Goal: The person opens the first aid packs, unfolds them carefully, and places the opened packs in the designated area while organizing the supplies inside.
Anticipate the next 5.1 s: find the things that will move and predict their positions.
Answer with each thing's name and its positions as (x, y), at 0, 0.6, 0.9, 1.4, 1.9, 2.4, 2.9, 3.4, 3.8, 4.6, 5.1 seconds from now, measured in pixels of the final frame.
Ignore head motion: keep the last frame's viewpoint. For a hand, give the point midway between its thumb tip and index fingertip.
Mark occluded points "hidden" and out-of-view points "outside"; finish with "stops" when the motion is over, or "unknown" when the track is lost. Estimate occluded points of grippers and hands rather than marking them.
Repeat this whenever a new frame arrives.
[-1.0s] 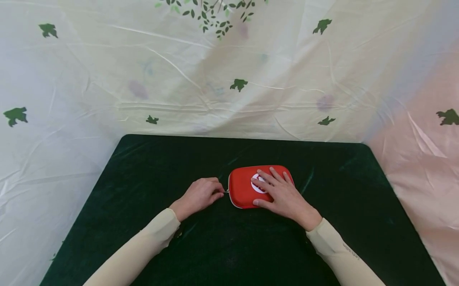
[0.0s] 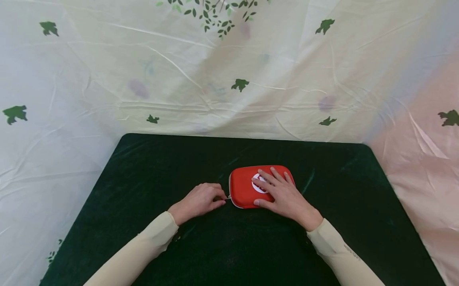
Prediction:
red zippered first aid case: (261, 187) (261, 187) (262, 187) (262, 186) (262, 187) (261, 187) (262, 187) (264, 187) (263, 187) (249, 188) (247, 189)
left hand: (227, 202) (228, 206) (229, 209) (232, 213) (238, 216) (239, 216) (241, 197) (246, 174) (244, 175) (228, 189) (230, 198)

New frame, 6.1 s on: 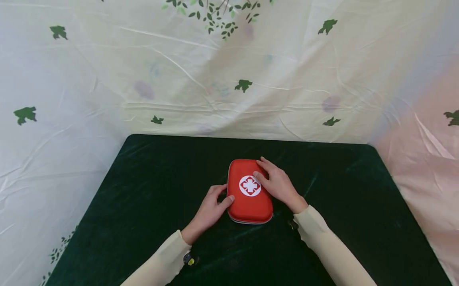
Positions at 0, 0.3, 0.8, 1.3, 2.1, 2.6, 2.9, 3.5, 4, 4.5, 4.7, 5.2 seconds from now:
red zippered first aid case: (250, 191) (251, 190) (251, 189) (251, 189) (255, 189) (257, 189) (261, 189) (270, 189) (272, 191) stops
left hand: (232, 190) (231, 187) (228, 182) (234, 177) (247, 174) (242, 176) (240, 182) (239, 189) stops
right hand: (257, 168) (257, 172) (257, 179) (252, 187) (258, 187) (275, 184) (285, 183) (307, 183) (313, 183) (314, 186) (314, 189) (313, 194)

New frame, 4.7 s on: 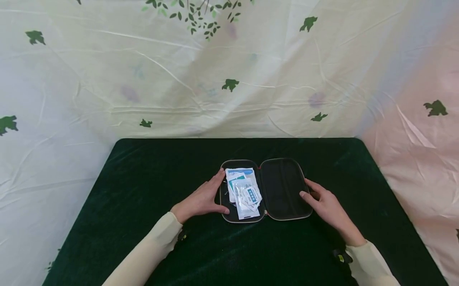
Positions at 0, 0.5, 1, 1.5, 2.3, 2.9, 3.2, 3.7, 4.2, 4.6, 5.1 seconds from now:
small white and blue wipe sachet: (251, 195) (251, 195) (251, 195) (251, 195) (252, 194) (254, 193) (261, 194) (281, 193) (299, 195) (303, 201) (300, 203)
left hand: (229, 189) (229, 190) (229, 183) (245, 193) (247, 207) unknown
right hand: (304, 184) (303, 189) (301, 182) (272, 186) (254, 191) (255, 189) (264, 186) (285, 187) (304, 190) (307, 194) (304, 197)

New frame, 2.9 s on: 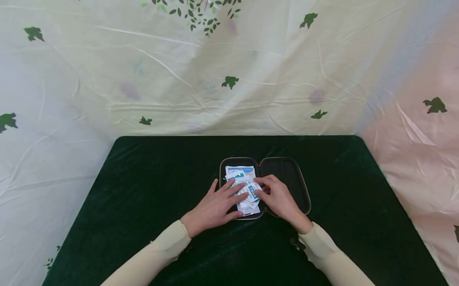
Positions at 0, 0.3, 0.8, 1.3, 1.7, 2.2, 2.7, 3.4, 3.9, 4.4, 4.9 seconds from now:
small white and blue wipe sachet: (253, 190) (260, 191) (280, 190) (298, 192) (302, 198) (299, 200) (298, 200) (295, 204) (287, 205) (285, 206) (282, 206)
right hand: (255, 186) (263, 184) (284, 184) (303, 187) (307, 191) (303, 194) (300, 194) (300, 197) (293, 199) stops

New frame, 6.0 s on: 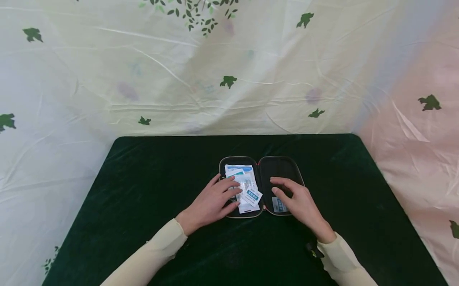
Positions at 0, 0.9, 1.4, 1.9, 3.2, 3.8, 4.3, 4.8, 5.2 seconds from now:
small white and blue wipe sachet: (252, 195) (252, 196) (251, 199) (256, 201) (291, 191) (300, 196) (297, 198) (293, 201) (288, 204)
left hand: (241, 199) (242, 213) unknown
right hand: (273, 184) (254, 192) (254, 194) (258, 193) (298, 184) (307, 189) (303, 192) (298, 194) (294, 198)

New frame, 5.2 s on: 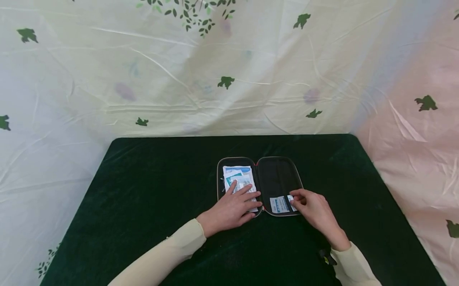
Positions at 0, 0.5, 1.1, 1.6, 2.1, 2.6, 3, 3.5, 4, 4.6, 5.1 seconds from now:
clear packet of cotton swabs: (245, 193) (245, 193) (245, 193) (245, 193) (245, 193) (245, 193) (245, 193) (245, 193) (244, 194) (247, 191) (262, 188)
right hand: (292, 198) (290, 198) (290, 195) (289, 198) (292, 189) (274, 187) (259, 186) (253, 186) (249, 187) (254, 183) (271, 180)

